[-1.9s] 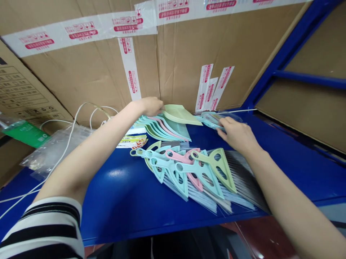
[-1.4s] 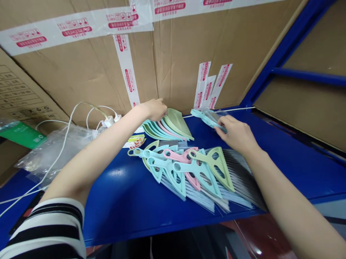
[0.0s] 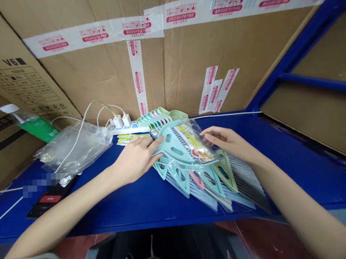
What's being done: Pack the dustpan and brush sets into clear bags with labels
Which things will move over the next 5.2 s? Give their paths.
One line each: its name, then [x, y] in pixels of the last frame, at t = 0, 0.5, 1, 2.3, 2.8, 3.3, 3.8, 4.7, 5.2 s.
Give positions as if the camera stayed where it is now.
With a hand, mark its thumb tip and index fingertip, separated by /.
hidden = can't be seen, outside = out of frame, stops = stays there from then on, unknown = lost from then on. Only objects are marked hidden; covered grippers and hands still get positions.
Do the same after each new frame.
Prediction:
light blue dustpan: [181, 146] [138, 177] [98, 197] [121, 189] [154, 176] [176, 164] [181, 166] [176, 173] [184, 155]
light blue hand brush: [178, 144] [134, 173] [91, 195] [113, 185] [143, 172] [168, 160] [174, 161] [167, 170] [178, 160]
clear plastic bag: [187, 147] [136, 187] [92, 210] [110, 199] [132, 195] [88, 147] [74, 151] stops
yellow printed label: [193, 142] [160, 165] hidden [137, 140] stops
left hand: [163, 152]/[163, 138] [110, 191]/[119, 170] [63, 228]/[66, 199] [85, 200]/[99, 180] [123, 197]/[139, 184] [71, 167]/[93, 154] [51, 167]/[66, 152] [145, 173]/[145, 157] [165, 169]/[163, 157]
right hand: [201, 137]/[199, 140] [162, 161]/[163, 167] unknown

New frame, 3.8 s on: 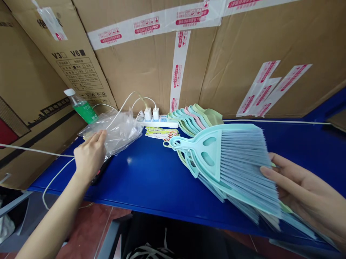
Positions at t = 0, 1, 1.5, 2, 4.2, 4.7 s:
light blue dustpan: [227, 165] [218, 170] [225, 154] [231, 119] [230, 127] [230, 127]
light blue hand brush: [222, 158] [211, 166] [229, 158] [312, 182] [265, 168] [263, 167]
left hand: [100, 142]/[110, 132] [183, 164]/[182, 149] [206, 165]/[202, 152] [219, 116]/[222, 106] unknown
right hand: [250, 170]/[246, 161] [244, 168]/[233, 160] [220, 174]/[230, 183] [303, 191]/[301, 198] [263, 174]/[249, 155] [263, 174]/[248, 155]

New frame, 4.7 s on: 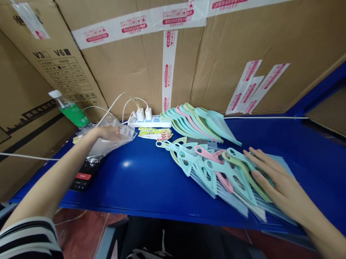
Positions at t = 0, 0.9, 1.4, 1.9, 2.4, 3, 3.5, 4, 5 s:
light blue dustpan: [218, 125] [218, 125] [218, 125] [218, 125] [218, 125] [218, 125] [218, 125] [231, 122] [210, 124]
light blue hand brush: [250, 163] [273, 173] [278, 174] [280, 170] [283, 169] [277, 161] [269, 173] stops
pile of pastel hand brushes: [224, 177] [223, 174] [224, 172] [230, 174] [236, 174] [233, 165] [235, 169] stops
right hand: [250, 169]/[237, 151] [242, 192]/[240, 163] [240, 192]/[248, 165] [247, 197]/[250, 166] [249, 197]/[259, 166] [237, 182]/[248, 152] [249, 165]/[241, 143] [220, 128]/[226, 132] [209, 125]/[208, 127]

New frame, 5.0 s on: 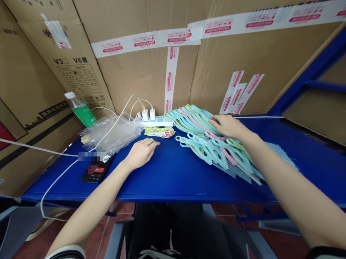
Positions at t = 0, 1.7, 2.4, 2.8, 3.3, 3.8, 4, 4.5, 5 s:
white charging cable: [131, 114] [133, 130] [134, 128] stops
left hand: [153, 147]/[159, 145] [120, 143]/[124, 143] [132, 146]/[135, 145] [125, 153]/[128, 150] [125, 152]/[128, 149] [137, 151]/[139, 148] [139, 151]/[141, 148] [148, 152]/[150, 153] [155, 153]/[155, 155]
right hand: [208, 120]/[207, 123] [166, 160]/[174, 167] [168, 160]/[176, 165] [168, 160]/[176, 165] [169, 161]/[176, 165] [171, 157]/[175, 162] [173, 154]/[175, 158] [175, 154]/[180, 159] [173, 151]/[177, 155]

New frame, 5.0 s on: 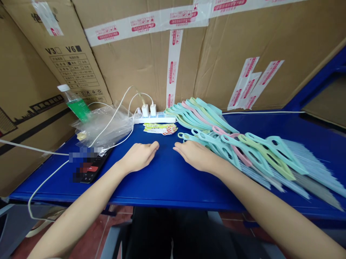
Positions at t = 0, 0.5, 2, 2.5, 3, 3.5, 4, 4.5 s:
left hand: [154, 151]/[154, 153] [155, 153]/[153, 156] [155, 153]/[154, 156] [155, 153]/[153, 156] [155, 153]/[153, 156] [161, 147]/[159, 151] [225, 115]/[227, 116] [222, 119]/[227, 124]
right hand: [174, 149]/[179, 154] [173, 151]/[178, 157] [175, 152]/[180, 157] [175, 152]/[180, 157] [175, 153]/[180, 158] [175, 156]/[177, 158] [175, 154]/[174, 155] [250, 141]/[238, 143]

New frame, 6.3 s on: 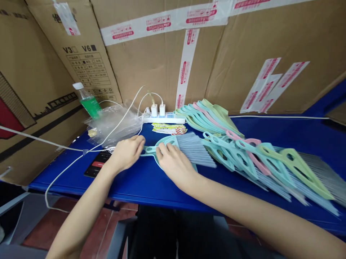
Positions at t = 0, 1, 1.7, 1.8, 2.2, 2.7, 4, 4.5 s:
light blue dustpan: [170, 153] [172, 156] [175, 168] [176, 171] [175, 169] [174, 166] stops
light blue hand brush: [178, 147] [170, 154] [172, 164] [173, 168] [172, 166] [170, 163] [167, 164] [166, 164]
left hand: [142, 142]/[144, 146] [154, 152]/[151, 161] [155, 157]/[157, 160] [155, 157]/[157, 161] [154, 155]/[155, 161] [154, 152]/[152, 160] [153, 155]/[143, 162] [152, 155]/[143, 162]
right hand: [166, 154]/[157, 153] [168, 176]/[158, 158] [169, 180]/[158, 163] [170, 180]/[159, 161] [168, 176]/[162, 151] [176, 155]/[177, 139] [177, 136]/[175, 133] unknown

